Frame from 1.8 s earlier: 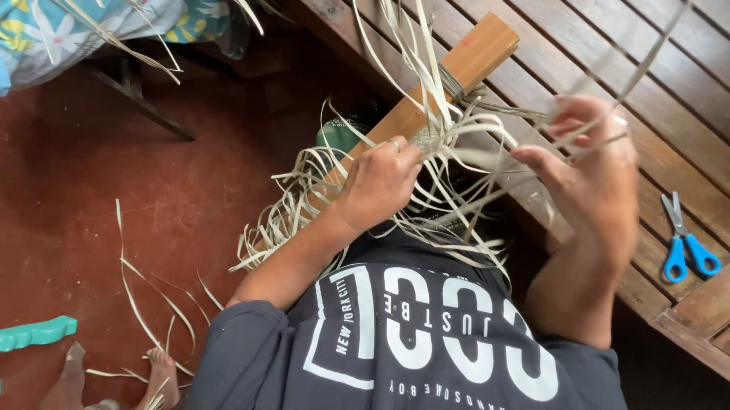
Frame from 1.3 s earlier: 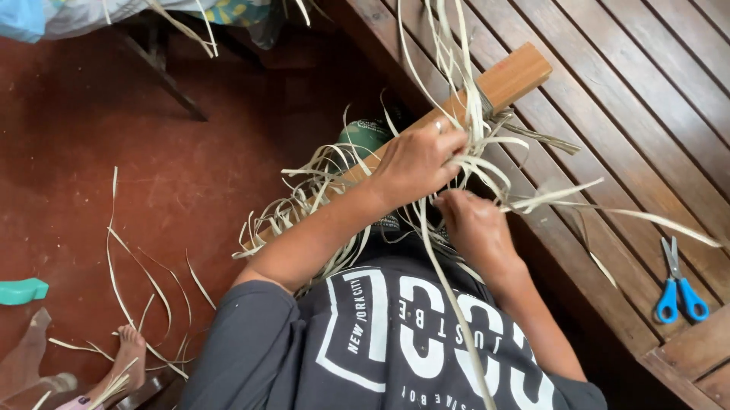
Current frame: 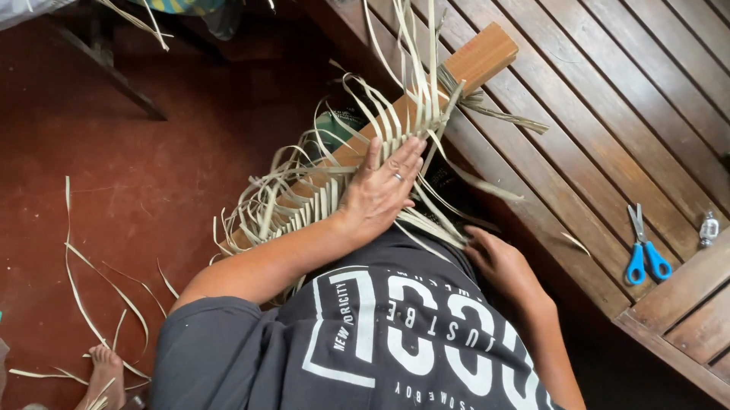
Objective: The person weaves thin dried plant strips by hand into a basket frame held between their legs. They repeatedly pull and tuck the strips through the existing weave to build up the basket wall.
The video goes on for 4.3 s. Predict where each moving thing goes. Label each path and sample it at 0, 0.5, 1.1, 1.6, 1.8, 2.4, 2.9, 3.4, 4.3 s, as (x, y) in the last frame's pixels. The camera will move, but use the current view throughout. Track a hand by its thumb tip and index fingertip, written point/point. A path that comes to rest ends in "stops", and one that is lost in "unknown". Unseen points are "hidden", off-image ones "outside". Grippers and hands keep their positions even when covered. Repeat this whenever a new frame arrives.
woven panel of dried plant strips: (348, 188) (337, 180) (348, 184) (352, 198) (357, 198) (343, 195) (341, 202) (343, 200) (333, 207)
long wooden clamp bar: (371, 139) (361, 149) (371, 140) (376, 150) (374, 147) (367, 153) (361, 160) (360, 160) (350, 168)
left hand: (415, 201)/(423, 156) (406, 224)/(416, 192) (330, 165)/(318, 166) (325, 187)/(319, 184) (297, 158)/(294, 162) (416, 195)/(426, 149) (426, 208)/(422, 183) (369, 170)/(372, 170) (285, 173)/(301, 159)
right hand: (465, 252)/(469, 227) (456, 206)/(454, 191) (459, 141)/(461, 140) (421, 146)/(434, 149) (418, 158)/(431, 166) (422, 193)/(422, 188) (434, 163)/(435, 153) (399, 168)/(405, 121) (416, 171)/(436, 141)

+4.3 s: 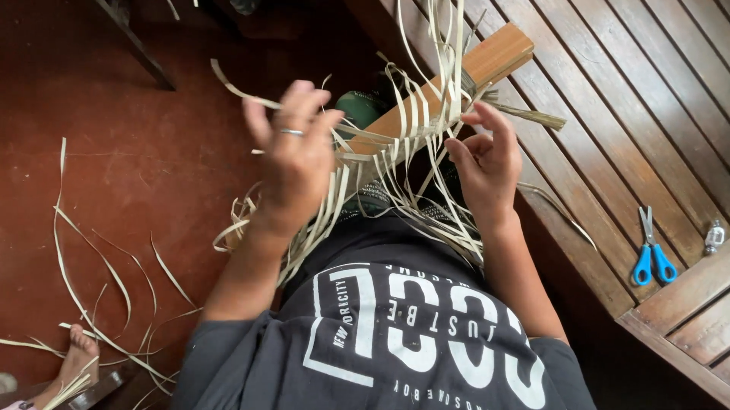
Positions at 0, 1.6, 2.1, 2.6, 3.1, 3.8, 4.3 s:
woven panel of dried plant strips: (363, 169) (333, 176) (338, 183) (374, 188) (366, 190) (388, 189) (383, 188)
long wooden clamp bar: (382, 132) (366, 140) (378, 140) (387, 145) (388, 150) (396, 153) (399, 150)
left hand: (317, 129)/(337, 114) (327, 191)/(330, 211) (271, 271)/(291, 252) (336, 219)/(362, 213) (392, 177)/(381, 137) (462, 223)/(484, 195) (454, 203)/(469, 167)
right hand: (449, 141)/(476, 108) (382, 145)/(386, 138) (375, 155)/(379, 153) (415, 177)/(408, 170) (452, 153)/(453, 132) (469, 152)/(462, 146) (484, 145)/(485, 135)

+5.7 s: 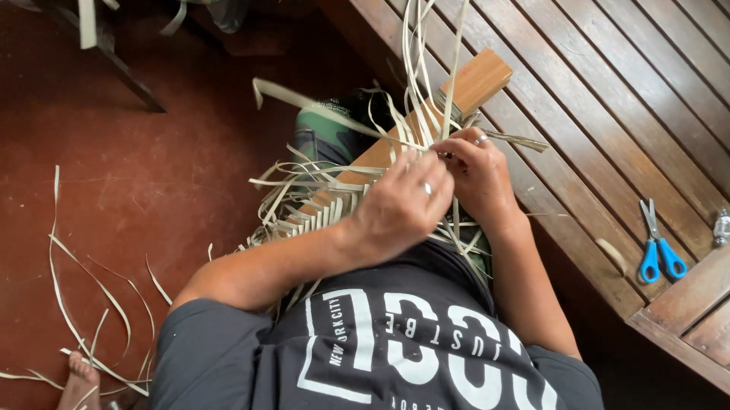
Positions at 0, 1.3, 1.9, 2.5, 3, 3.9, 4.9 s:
woven panel of dried plant strips: (354, 205) (349, 209) (341, 212) (334, 219) (335, 213) (332, 221) (347, 208)
long wooden clamp bar: (371, 163) (367, 162) (361, 165) (363, 166) (356, 166) (361, 168) (369, 159)
left hand: (444, 186)/(447, 178) (410, 140)/(413, 140) (403, 118)/(400, 125) (142, 32)/(157, 10) (401, 166)/(401, 170) (159, 83)/(159, 73) (385, 184)/(387, 186)
right hand: (444, 156)/(437, 149) (426, 164)/(434, 163) (437, 165)/(441, 170) (434, 182)/(436, 182) (426, 175)/(427, 175) (421, 185)/(415, 186) (403, 156)/(412, 155)

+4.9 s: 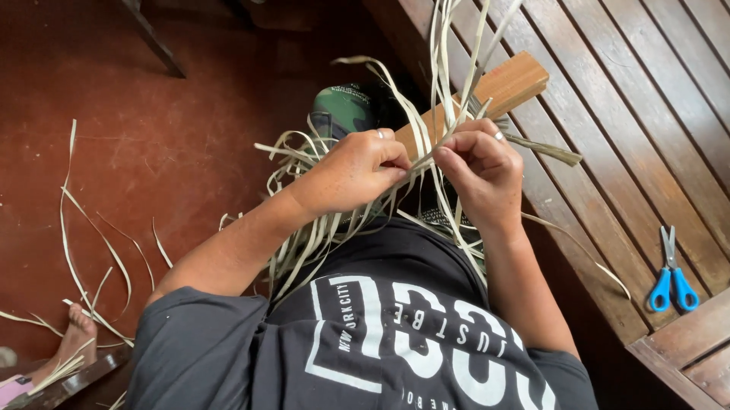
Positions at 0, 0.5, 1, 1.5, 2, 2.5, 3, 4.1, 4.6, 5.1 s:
left hand: (406, 175)/(407, 178) (402, 170)/(392, 178) (400, 170)/(392, 182) (403, 172)/(395, 180) (410, 184)/(401, 191) (410, 183)/(403, 191) (383, 171)/(389, 175) (422, 182)/(425, 182) (425, 177)/(421, 183) (428, 175)/(420, 179)
right hand: (429, 150)/(438, 149) (453, 200)/(448, 187) (430, 202)/(421, 172) (457, 173)/(454, 162) (420, 175)/(424, 169) (434, 217)/(436, 215) (407, 206)/(408, 207) (428, 169)/(440, 172) (453, 201)/(448, 196) (429, 199)/(430, 201)

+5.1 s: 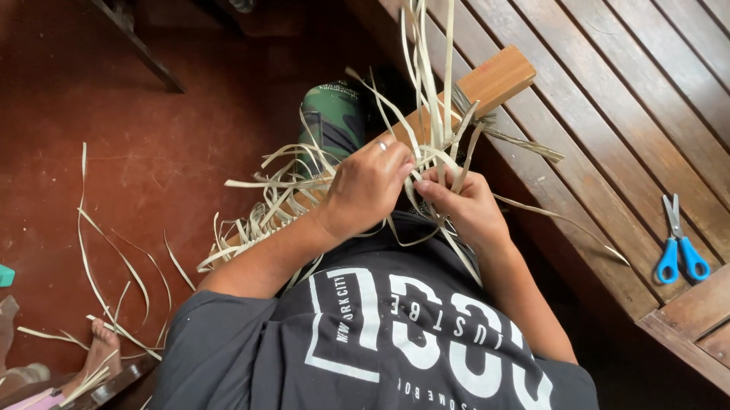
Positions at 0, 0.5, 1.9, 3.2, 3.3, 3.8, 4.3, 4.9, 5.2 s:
woven panel of dried plant strips: (359, 194) (363, 193) (359, 191) (366, 190) (365, 190) (372, 187) (375, 184) (374, 183) (379, 179)
long wooden clamp bar: (382, 148) (383, 149) (380, 148) (388, 148) (387, 146) (391, 148) (395, 145) stops
left hand: (411, 165)/(404, 169) (418, 164)/(421, 167) (414, 162)/(410, 172) (430, 165)/(420, 166) (432, 167)/(424, 173) (429, 158)/(419, 170) (433, 164)/(421, 164) (430, 160)/(433, 163) (439, 156)/(434, 158)
right hand: (417, 188)/(418, 190) (435, 165)/(440, 152) (443, 173)/(443, 169) (427, 186)/(431, 182) (436, 173)/(438, 169) (446, 155)/(452, 159) (450, 185)/(461, 176) (447, 165)/(448, 157) (459, 159)/(473, 148)

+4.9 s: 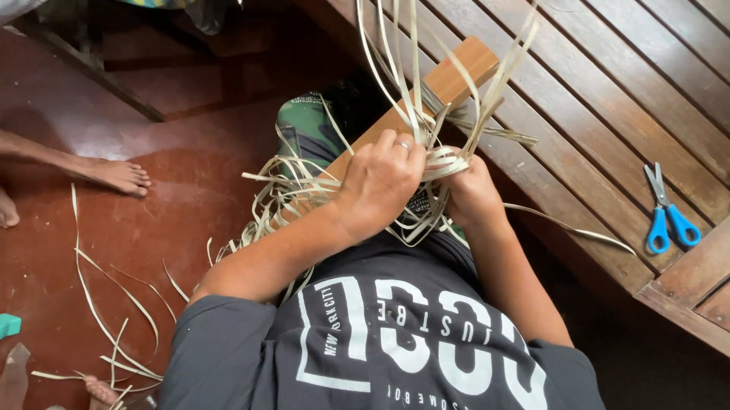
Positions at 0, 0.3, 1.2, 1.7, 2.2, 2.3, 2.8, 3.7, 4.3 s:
left hand: (405, 161)/(409, 165) (414, 157)/(408, 160) (419, 158)/(408, 158) (420, 149)/(410, 153) (421, 146)/(412, 149) (417, 145)/(410, 146) (413, 137)/(423, 145) (384, 25)/(379, 27) (326, 73)/(289, 89)
right hand: (423, 165)/(424, 156) (432, 158)/(445, 145) (420, 174)/(427, 170) (441, 157)/(454, 144) (440, 150)/(447, 142) (433, 169)/(443, 162) (473, 206)/(474, 191) (475, 249)/(475, 224) (447, 192)/(447, 185)

